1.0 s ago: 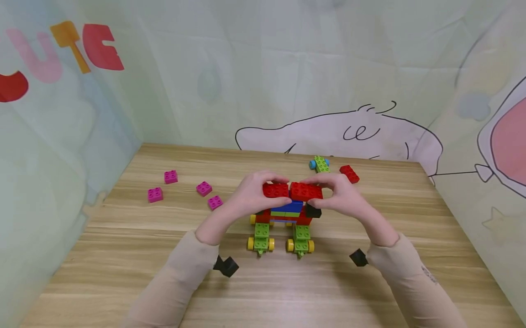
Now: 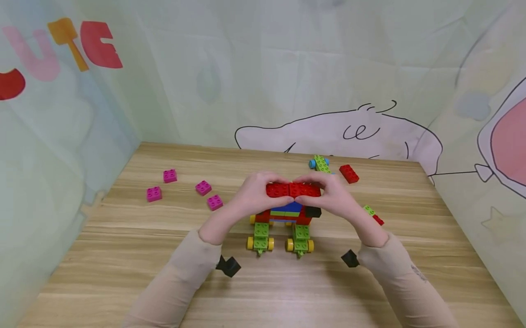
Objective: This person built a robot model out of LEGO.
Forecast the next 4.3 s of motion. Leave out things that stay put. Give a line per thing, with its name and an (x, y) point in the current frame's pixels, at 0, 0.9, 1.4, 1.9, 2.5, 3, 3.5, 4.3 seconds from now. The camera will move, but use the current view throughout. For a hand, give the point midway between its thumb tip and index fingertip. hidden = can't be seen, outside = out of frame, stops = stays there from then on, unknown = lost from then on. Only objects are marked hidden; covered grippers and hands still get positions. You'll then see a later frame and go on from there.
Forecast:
right hand: (285, 190) (283, 191) (283, 192) (283, 192) (284, 192) (283, 192) (283, 192) (302, 172)

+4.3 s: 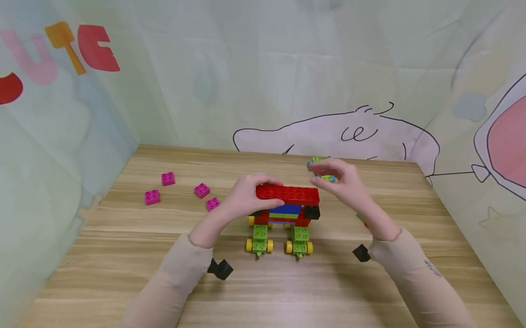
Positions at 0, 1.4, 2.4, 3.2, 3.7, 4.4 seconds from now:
red 2x4 brick: (347, 175) (347, 175) (346, 174) (346, 175) (350, 168) (339, 145)
right hand: (301, 174) (338, 166) (338, 175) (336, 177) (341, 170) (330, 146)

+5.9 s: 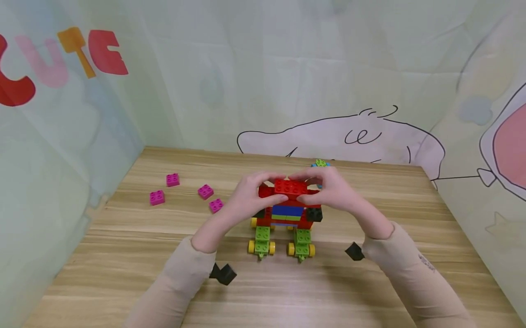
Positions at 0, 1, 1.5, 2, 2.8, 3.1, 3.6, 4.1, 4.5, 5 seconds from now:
left hand: (277, 186) (276, 188) (277, 188) (277, 189) (277, 190) (277, 190) (277, 190) (276, 188) (269, 186) (253, 182)
right hand: (285, 187) (288, 189) (288, 188) (289, 190) (288, 191) (288, 191) (288, 191) (288, 191) (281, 189) (274, 189)

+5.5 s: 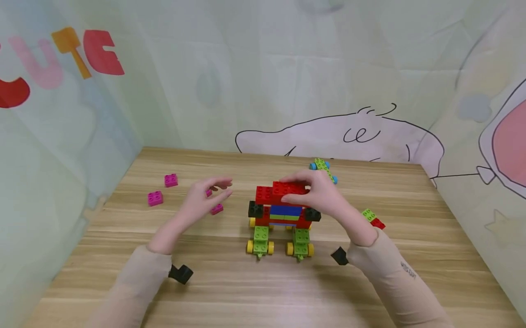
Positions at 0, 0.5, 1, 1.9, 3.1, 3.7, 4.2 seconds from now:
pink 2x2 brick: (216, 209) (216, 209) (216, 206) (215, 206) (227, 181) (241, 180) (250, 185)
left hand: (223, 186) (208, 197) (209, 204) (210, 205) (224, 181) (240, 180) (249, 185)

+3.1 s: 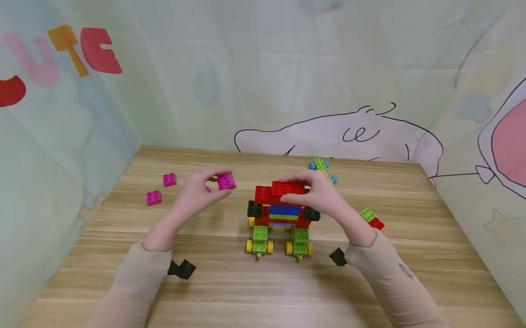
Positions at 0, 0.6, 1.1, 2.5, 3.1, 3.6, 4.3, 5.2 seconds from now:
pink 2x2 brick: (226, 181) (241, 181) (250, 186) (253, 187) stops
left hand: (223, 181) (239, 180) (248, 185) stops

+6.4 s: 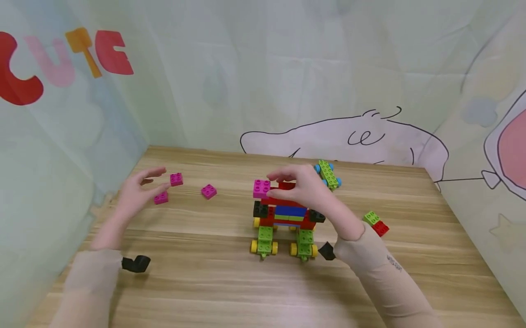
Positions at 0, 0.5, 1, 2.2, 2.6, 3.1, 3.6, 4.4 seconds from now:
pink 2x2 brick: (161, 198) (161, 198) (160, 196) (162, 189) (186, 180) (226, 174) (246, 176) (253, 181)
left hand: (161, 175) (154, 187) (156, 193) (159, 188) (181, 179) (220, 175) (240, 177) (247, 182)

